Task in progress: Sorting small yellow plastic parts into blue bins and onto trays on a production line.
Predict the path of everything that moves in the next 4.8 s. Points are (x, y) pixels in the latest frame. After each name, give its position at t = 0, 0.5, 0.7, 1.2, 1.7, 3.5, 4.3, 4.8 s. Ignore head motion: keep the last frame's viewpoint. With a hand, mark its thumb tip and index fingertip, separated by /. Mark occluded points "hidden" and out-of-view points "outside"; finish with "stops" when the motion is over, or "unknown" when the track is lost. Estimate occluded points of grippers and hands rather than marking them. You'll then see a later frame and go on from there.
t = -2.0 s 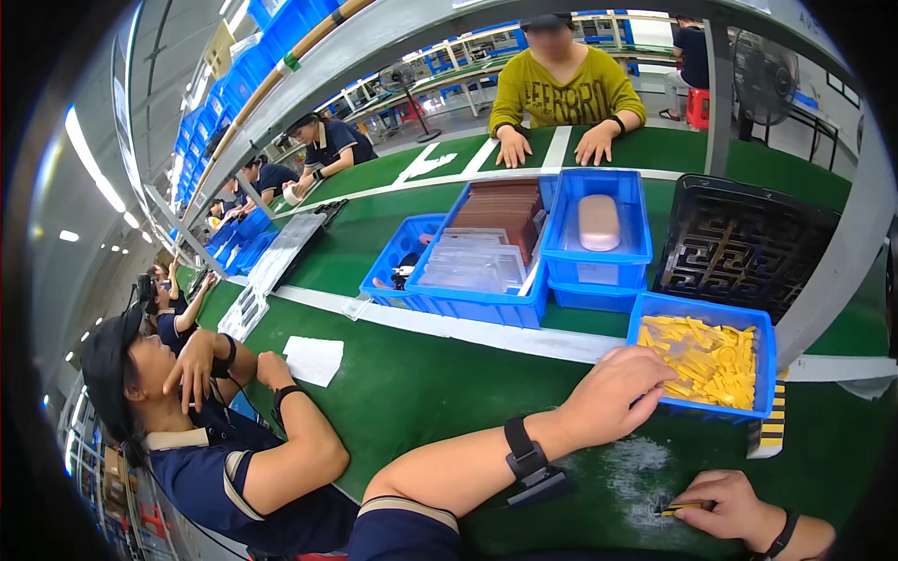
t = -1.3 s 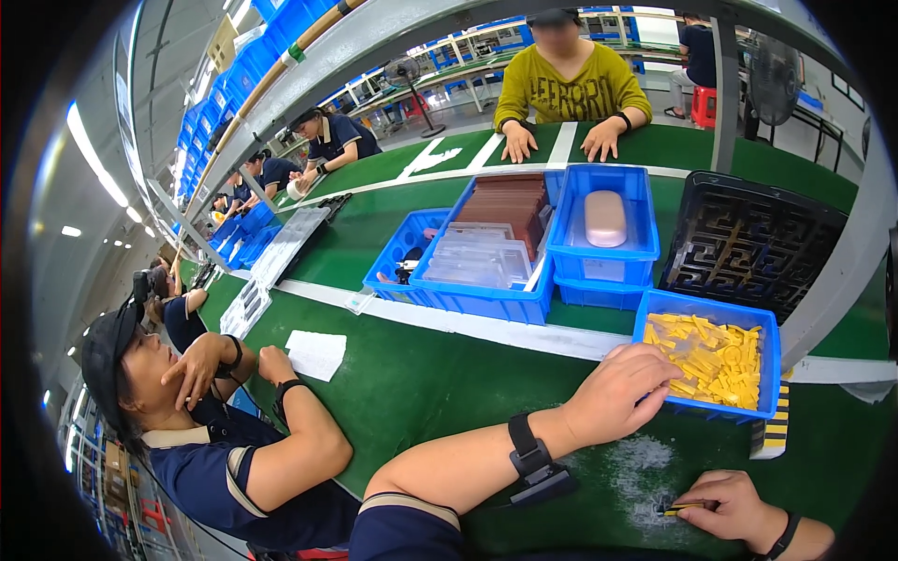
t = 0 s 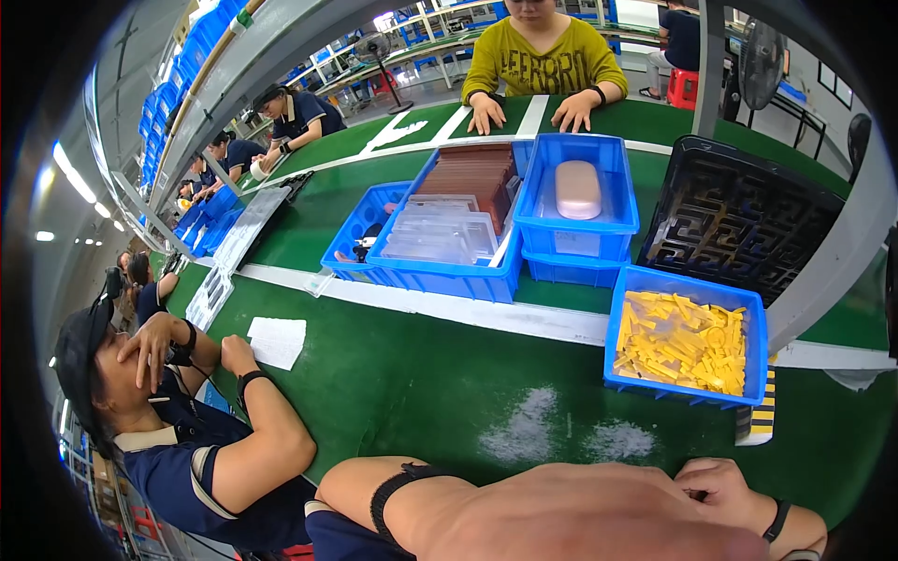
left hand: (348, 484)/(377, 480) (246, 354)/(245, 361) (228, 343)/(228, 351) (375, 378)/(368, 357) (687, 435)/(710, 344) outside (676, 379)/(690, 346) (666, 381)/(672, 364)

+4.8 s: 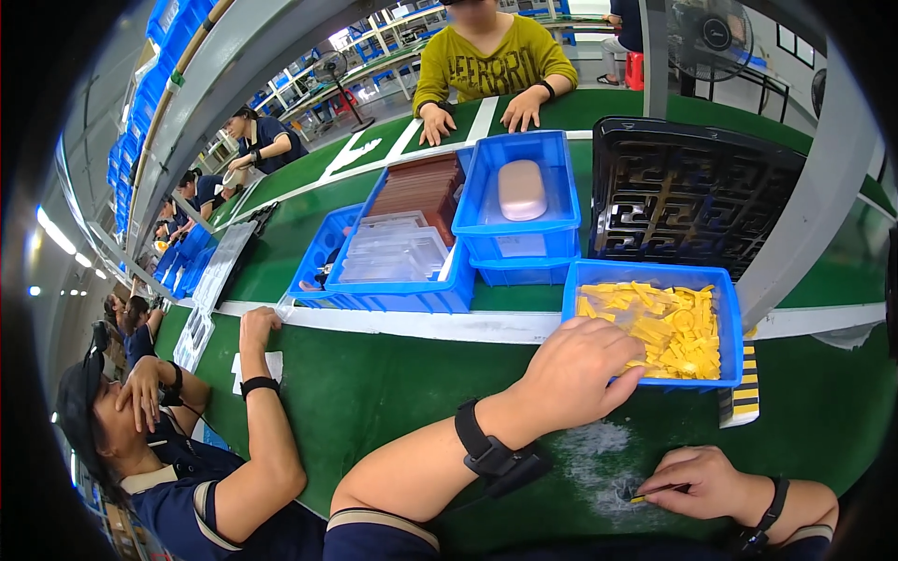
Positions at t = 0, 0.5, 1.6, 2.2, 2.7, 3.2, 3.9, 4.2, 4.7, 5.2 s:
left hand: (634, 372)/(638, 355) (638, 504)/(673, 479) outside outside outside outside outside outside outside (685, 523)/(674, 513)

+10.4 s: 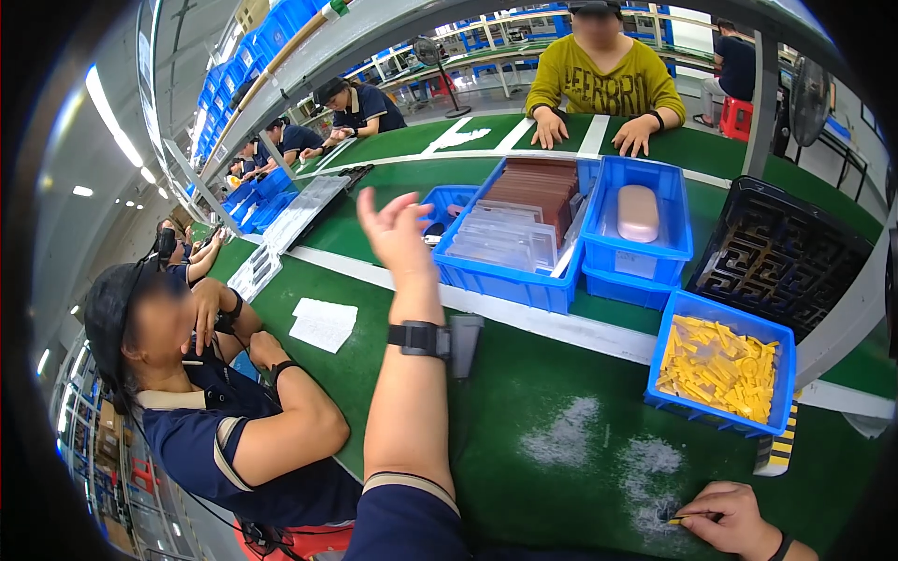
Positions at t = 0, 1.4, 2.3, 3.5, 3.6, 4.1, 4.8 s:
left hand: (412, 206)/(369, 193) (592, 265)/(598, 230) (590, 266)/(598, 230) (592, 267)/(600, 228) (591, 266)/(599, 228) (590, 266)/(598, 229) (584, 268)/(594, 231)

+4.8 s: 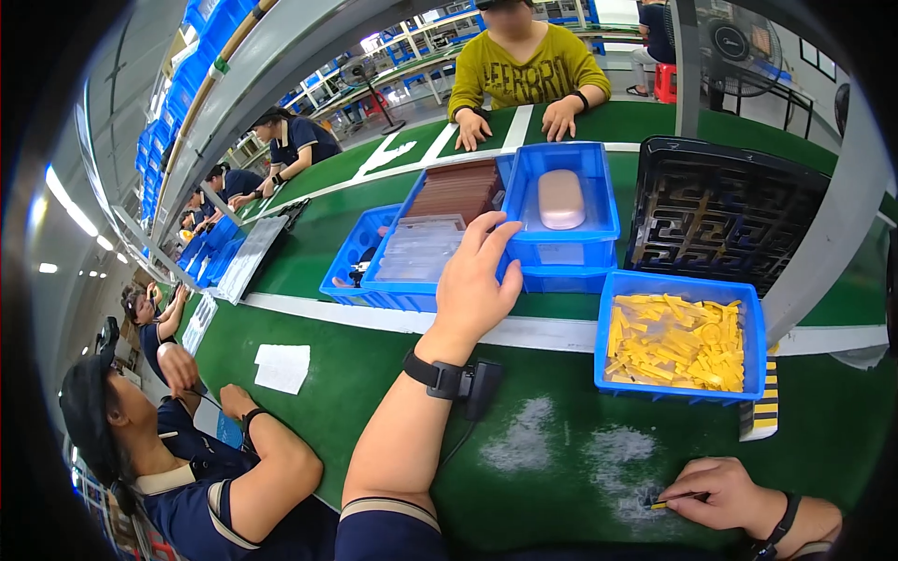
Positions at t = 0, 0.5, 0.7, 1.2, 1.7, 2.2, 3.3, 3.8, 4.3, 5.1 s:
small yellow and black tool: (665, 502) (664, 502) (664, 502) (665, 503) (666, 503) (665, 504) (661, 505) (659, 506) (658, 506) (644, 506)
left hand: (513, 267)/(515, 228) (509, 266)/(513, 227) (511, 265)/(512, 220) (512, 265)/(510, 220) (513, 269)/(510, 222) (512, 266)/(505, 229) (512, 273)/(522, 231) (510, 275)/(519, 232) (509, 276)/(519, 227) (493, 279)/(502, 231)
right hand: (671, 506)/(663, 499) (669, 507)/(662, 500) (669, 507)/(663, 500) (669, 510)/(661, 502) (670, 509)/(662, 501) (669, 508)/(661, 500) (666, 510)/(657, 504) (664, 511)/(655, 505) (664, 512)/(654, 504) (650, 510)/(640, 501)

